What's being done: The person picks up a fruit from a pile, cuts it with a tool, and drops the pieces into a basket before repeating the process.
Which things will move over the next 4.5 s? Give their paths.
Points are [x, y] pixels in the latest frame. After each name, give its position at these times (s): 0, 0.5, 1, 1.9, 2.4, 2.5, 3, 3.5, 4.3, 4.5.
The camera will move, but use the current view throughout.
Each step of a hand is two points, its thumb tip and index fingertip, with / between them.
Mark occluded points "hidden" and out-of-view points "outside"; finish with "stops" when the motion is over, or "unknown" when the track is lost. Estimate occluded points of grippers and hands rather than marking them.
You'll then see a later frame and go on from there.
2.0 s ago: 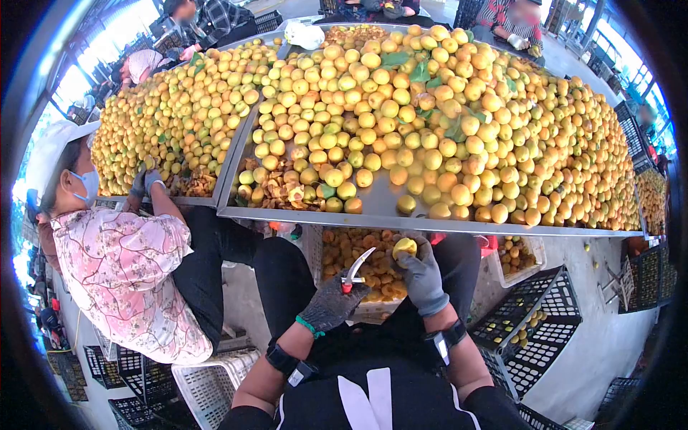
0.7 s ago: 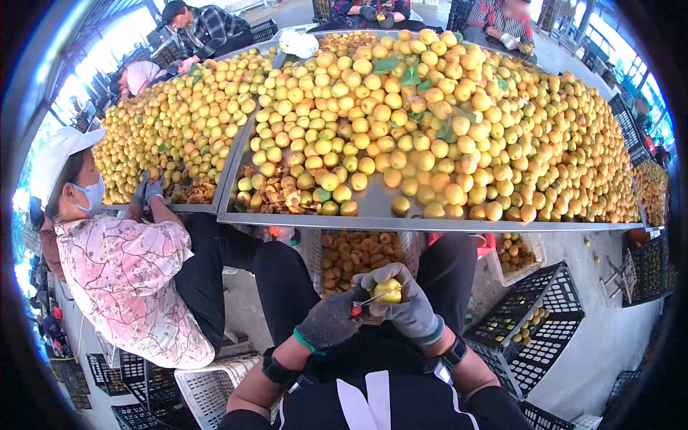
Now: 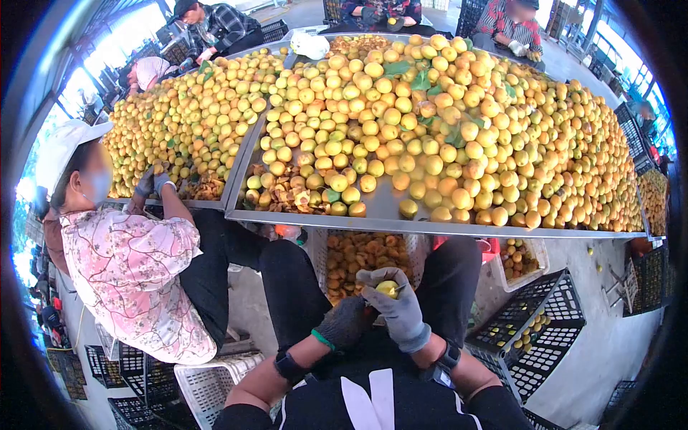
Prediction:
curved knife with red handle: [370, 305] [371, 317] [341, 278] [345, 283] [345, 280] [346, 276] [341, 255] [348, 276] [359, 301] [360, 307]
yellow apricot: [387, 289] [383, 301] [393, 299] [377, 301] [379, 293] [380, 290] [368, 260] [385, 259] [381, 283] [380, 292]
left hand: [373, 314]/[373, 306] [380, 328]/[379, 317] [362, 301]/[355, 282] [372, 287]/[368, 276] [374, 285]/[372, 275] [373, 279]/[373, 272] [366, 263]/[362, 247] [362, 280]/[358, 269] [361, 304]/[361, 284] [364, 310]/[365, 289]
right hand: [364, 301]/[373, 278] [367, 318]/[363, 283] [394, 297]/[384, 293] [393, 299]/[360, 283] [392, 283]/[367, 277] [399, 276]/[373, 272] [381, 263]/[371, 249] [397, 258]/[381, 250] [379, 295]/[375, 267] [374, 304]/[371, 277]

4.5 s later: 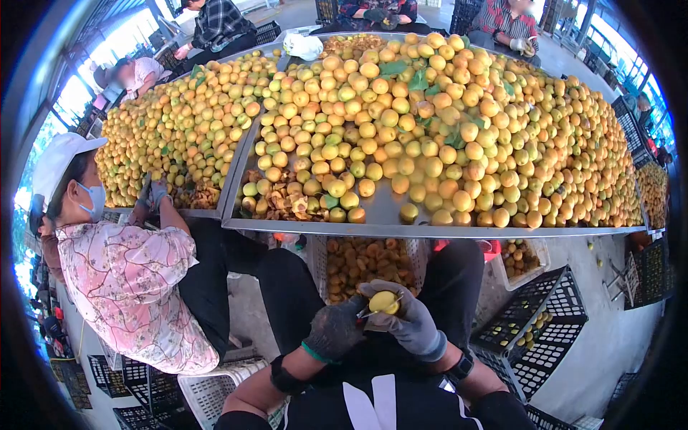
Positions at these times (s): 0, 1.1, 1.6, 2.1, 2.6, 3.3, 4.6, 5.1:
curved knife with red handle: [363, 316] [369, 302] [367, 305] [365, 296] [371, 300] [359, 279] [349, 281] [356, 294]
yellow apricot: [384, 303] [389, 294] [387, 292] [376, 298] [379, 303] [396, 300] [389, 286] [391, 285]
left hand: [367, 320]/[367, 298] [373, 310]/[371, 298] [365, 312]/[361, 291] [358, 303]/[354, 283] [366, 310]/[367, 292] [365, 292]/[354, 290] [369, 294]/[364, 287] [368, 304]/[363, 295]
right hand: [378, 316]/[374, 288] [385, 299]/[384, 281] [386, 298]/[391, 282] [382, 297]/[378, 290] [387, 298]/[377, 295] [408, 292]/[392, 280] [398, 280]/[381, 276] [391, 298]/[389, 271]

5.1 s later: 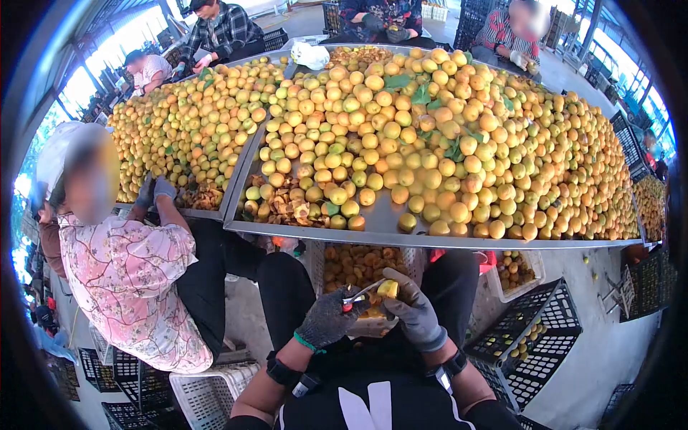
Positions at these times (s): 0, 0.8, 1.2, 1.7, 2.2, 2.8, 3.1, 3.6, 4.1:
curved knife with red handle: [354, 297] [365, 310] [370, 313] [370, 304] [373, 305] [375, 298] [363, 291] [302, 266] [256, 223]
yellow apricot: [388, 289] [395, 301] [396, 301] [393, 295] [396, 295] [388, 286] [401, 287] [381, 288] hidden
left hand: [366, 307]/[361, 298] [371, 324]/[368, 306] [375, 326]/[375, 313] [373, 311]/[374, 294] [378, 317]/[381, 300] [377, 307]/[375, 301] [373, 304]/[365, 298] [324, 282]/[325, 280] [276, 232]/[279, 231]
right hand: [388, 301]/[386, 276] [392, 313]/[387, 287] [391, 314]/[389, 290] [386, 300]/[388, 283] [386, 302]/[387, 284] [388, 287]/[382, 276] [379, 296]/[385, 275] [377, 293]/[374, 284] [323, 210]/[319, 203]

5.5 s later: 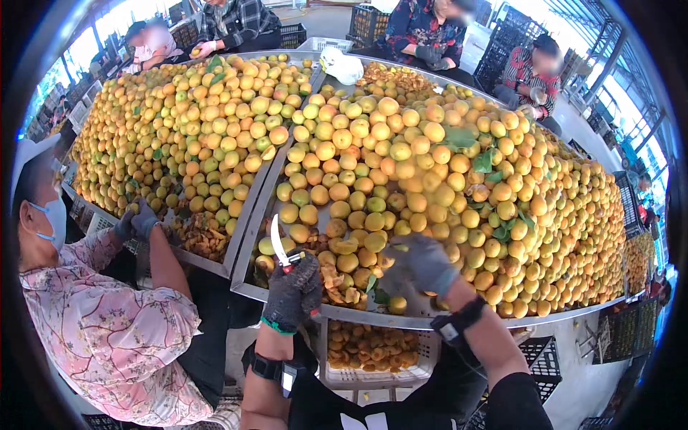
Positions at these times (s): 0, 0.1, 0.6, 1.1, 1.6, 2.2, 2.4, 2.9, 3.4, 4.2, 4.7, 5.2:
curved knife with red handle: [282, 255] [281, 254] [282, 249] [272, 250] [260, 251] [238, 255] [239, 253] [248, 251] [251, 252] [257, 252] stops
left hand: [311, 262]/[309, 265] [310, 262]/[307, 265] [311, 256]/[307, 258] [301, 252]/[299, 260] [288, 250]/[289, 259] [265, 253]/[266, 257] [268, 252]/[267, 255] [278, 251]/[275, 259] [281, 250]/[279, 261] [286, 250]/[283, 256] [288, 248]/[287, 256] [290, 248]/[289, 254]
right hand: [401, 269]/[388, 252] [390, 270]/[376, 251] [386, 272]/[367, 252] [407, 226]/[401, 200] [347, 265]/[340, 242] [347, 266]/[338, 247] [356, 271]/[350, 252] [364, 285]/[358, 267] [411, 217]/[421, 191] [361, 281]/[366, 258] [418, 211]/[422, 192] [410, 221]/[402, 210]

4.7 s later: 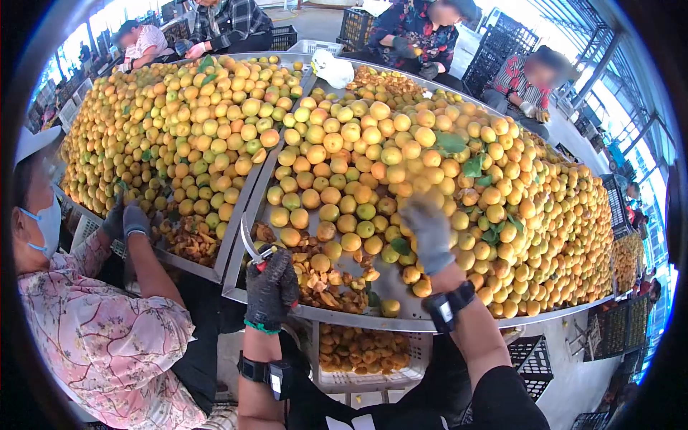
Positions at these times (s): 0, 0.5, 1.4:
curved knife with red handle: [254, 254] [254, 254] [285, 256]
left hand: [284, 253]/[283, 261] [286, 253]/[284, 259] [313, 259]/[311, 267]
right hand: [410, 216]/[414, 197] [402, 225]/[395, 214] [548, 344]/[545, 338]

